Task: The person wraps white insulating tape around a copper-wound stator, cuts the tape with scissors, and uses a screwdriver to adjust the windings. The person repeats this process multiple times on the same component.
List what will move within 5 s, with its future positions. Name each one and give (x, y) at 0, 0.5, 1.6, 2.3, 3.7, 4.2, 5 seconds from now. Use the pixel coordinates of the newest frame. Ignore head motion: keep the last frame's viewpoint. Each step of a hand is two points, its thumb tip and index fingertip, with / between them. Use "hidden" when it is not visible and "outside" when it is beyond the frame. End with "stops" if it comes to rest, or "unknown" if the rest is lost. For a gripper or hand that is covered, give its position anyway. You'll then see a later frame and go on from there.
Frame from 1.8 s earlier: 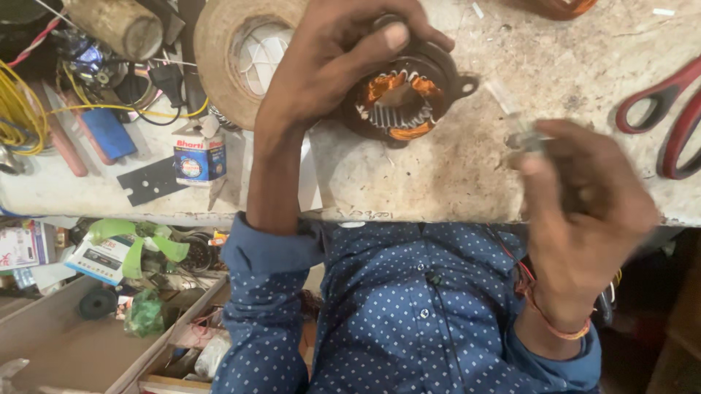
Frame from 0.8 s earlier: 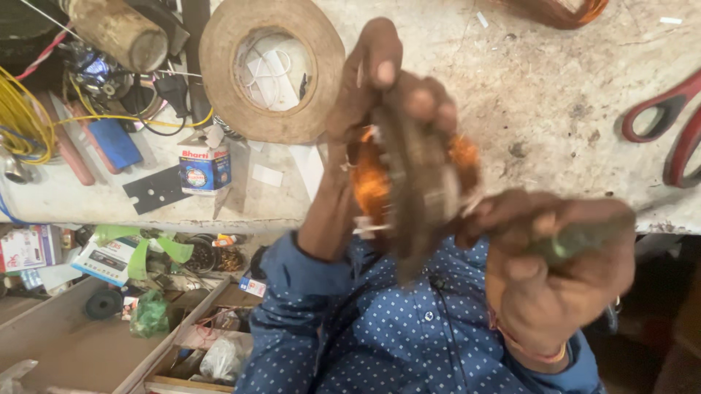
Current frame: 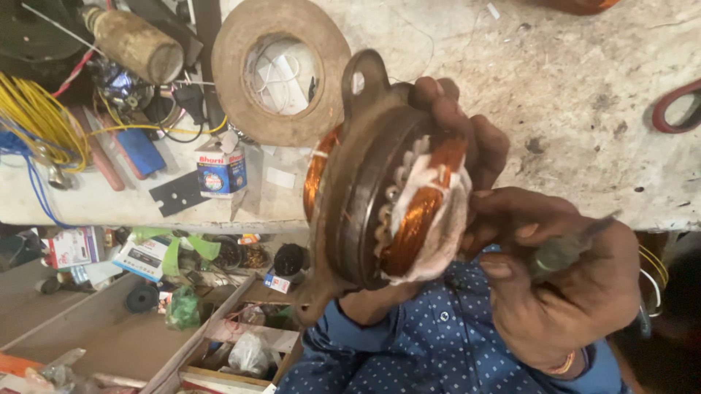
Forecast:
copper-wound motor stator: (383, 197) (374, 151) (442, 106) (440, 108) (444, 97) (443, 105) (440, 106)
green-handled screwdriver: (570, 247) (526, 219) (659, 66) (626, 68) stops
left hand: (344, 193)/(410, 130) (367, 136)/(424, 107) (376, 73)/(392, 60) (387, 143)/(415, 120) (431, 150)/(417, 122) (411, 142)/(408, 129) (419, 156)/(413, 135)
right hand: (494, 238)/(532, 219) (483, 225)/(512, 203) (627, 114)/(672, 64) (413, 173)/(437, 132) (445, 149)/(451, 118) (438, 167)/(457, 131) (446, 163)/(444, 131)

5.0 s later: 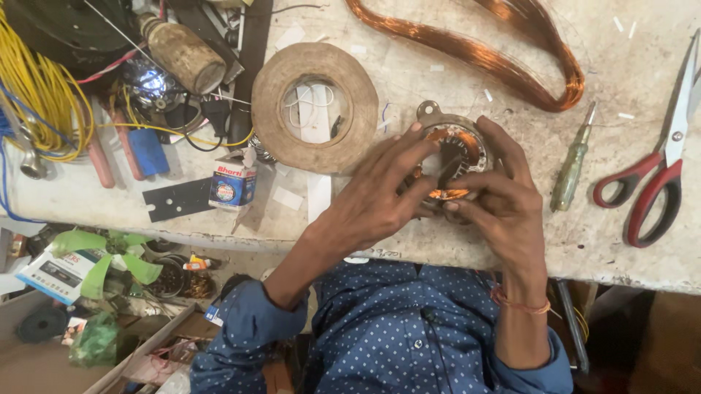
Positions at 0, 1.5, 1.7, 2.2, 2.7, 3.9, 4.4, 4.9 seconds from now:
left hand: (426, 200)/(426, 181) (442, 128)/(431, 88) (441, 126)/(432, 92) (421, 149)/(414, 127) (422, 139)/(425, 121) (313, 168)/(301, 152) (305, 170)/(305, 143) (297, 171)/(292, 128)
right hand: (448, 208)/(452, 182) (463, 132)/(472, 110) (465, 129)/(469, 113) (475, 144)/(480, 124) (478, 143)/(480, 124) (544, 141)/(554, 115) (446, 176)/(449, 154) (322, 198)/(324, 158)

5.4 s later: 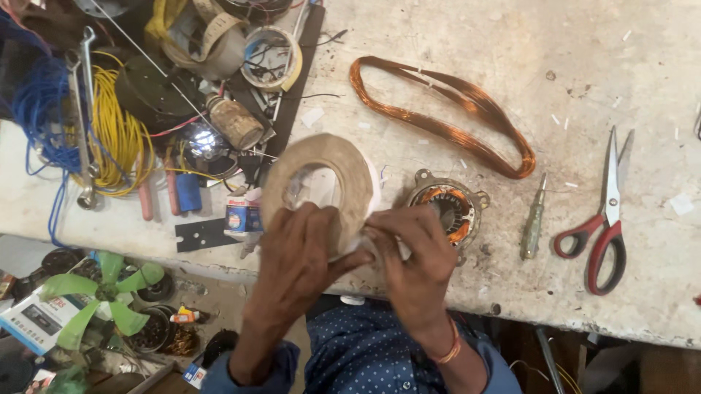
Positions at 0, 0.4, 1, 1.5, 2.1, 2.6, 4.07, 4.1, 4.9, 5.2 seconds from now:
large roll of white tape with brown sides: (320, 192) (340, 205) (341, 210) (339, 203) (341, 176) (354, 175) (351, 154) (350, 153) (348, 149) (345, 146)
red-handled scissors: (607, 219) (607, 219) (607, 219) (607, 219) (607, 219) (607, 219) (631, 227) (613, 229) (366, 231) (355, 236)
left hand: (371, 258)/(334, 215) (383, 268)/(351, 219) (352, 273)/(344, 229) (366, 266)/(348, 212) (350, 226)/(342, 182) (384, 214)/(368, 204) (329, 168)/(335, 168) (328, 166)/(335, 166) (311, 162)/(321, 166) (292, 164)/(306, 169)
right hand: (367, 226)/(372, 213) (385, 226)/(387, 219) (380, 235)/(378, 231) (366, 221)/(392, 206) (351, 300)/(361, 300) (364, 260)/(380, 247) (568, 268)/(624, 221) (565, 278)/(599, 220) (427, 245)/(349, 264) (416, 251)/(350, 273)

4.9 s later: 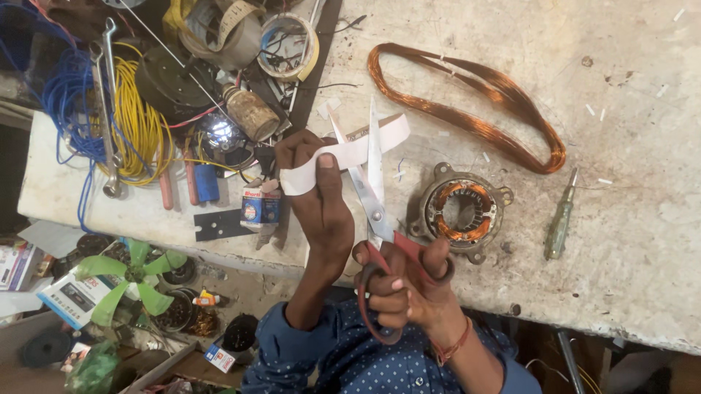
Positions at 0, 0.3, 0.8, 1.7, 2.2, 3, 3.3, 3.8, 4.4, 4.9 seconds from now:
large roll of white tape with brown sides: (364, 142) (361, 139) (378, 155) stops
red-handled scissors: (380, 228) (369, 231) (532, 223) (666, 227) stops
strip of white tape: (318, 167) (308, 172) (300, 180) (466, 193) (483, 207) (472, 203) (472, 199) (462, 193) stops
left hand: (325, 156)/(335, 160) (306, 158)/(320, 162) (313, 166)/(319, 170) (478, 198)/(480, 196) (483, 224)/(480, 182) (461, 204)/(468, 191) (446, 211)/(441, 203) (450, 204)/(440, 192) (444, 200)/(451, 174) (452, 201)/(451, 178)
right hand: (444, 243)/(363, 260) (433, 248)/(363, 268) (480, 283)/(487, 236) (496, 212)/(494, 196) (494, 205)/(502, 195) (482, 201)/(488, 182) (472, 200)/(478, 186) (471, 192)/(481, 185) stops

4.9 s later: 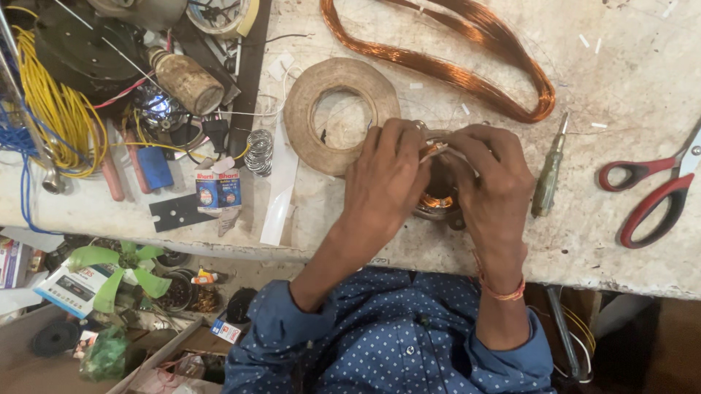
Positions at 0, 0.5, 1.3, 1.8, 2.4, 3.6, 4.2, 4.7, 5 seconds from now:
left hand: (423, 164)/(421, 137) (423, 159)/(422, 135) (426, 151)/(436, 131) (425, 149)/(434, 133) (438, 147)/(438, 138) (414, 177)/(404, 175) (429, 157)/(429, 137) (434, 143)/(432, 133) (418, 171)/(417, 157)
right hand: (448, 154)/(452, 136) (457, 161)/(466, 154) (464, 159)/(459, 135) (466, 151)/(460, 131) (463, 147)/(462, 136) (469, 168)/(478, 166) (453, 152)/(461, 140) (460, 139)/(461, 135) (452, 151)/(457, 137)

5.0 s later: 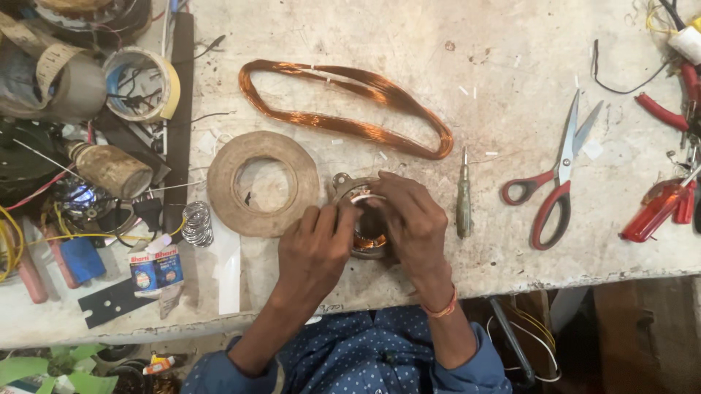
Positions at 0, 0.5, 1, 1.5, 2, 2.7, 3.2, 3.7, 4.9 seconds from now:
left hand: (350, 217)/(346, 205) (349, 213)/(336, 211) (345, 218)/(341, 210) (362, 198)/(360, 183) (355, 190)/(358, 177) (352, 196)/(354, 169) (341, 213)/(334, 213) (351, 207)/(339, 185) (343, 199)/(340, 174)
right hand: (375, 196)/(376, 183) (380, 200)/(378, 182) (383, 202)/(386, 184) (392, 204)/(379, 178) (399, 199)/(383, 178) (384, 197)/(379, 186) (374, 199)/(374, 184) (389, 203)/(378, 181) (381, 207)/(384, 187)

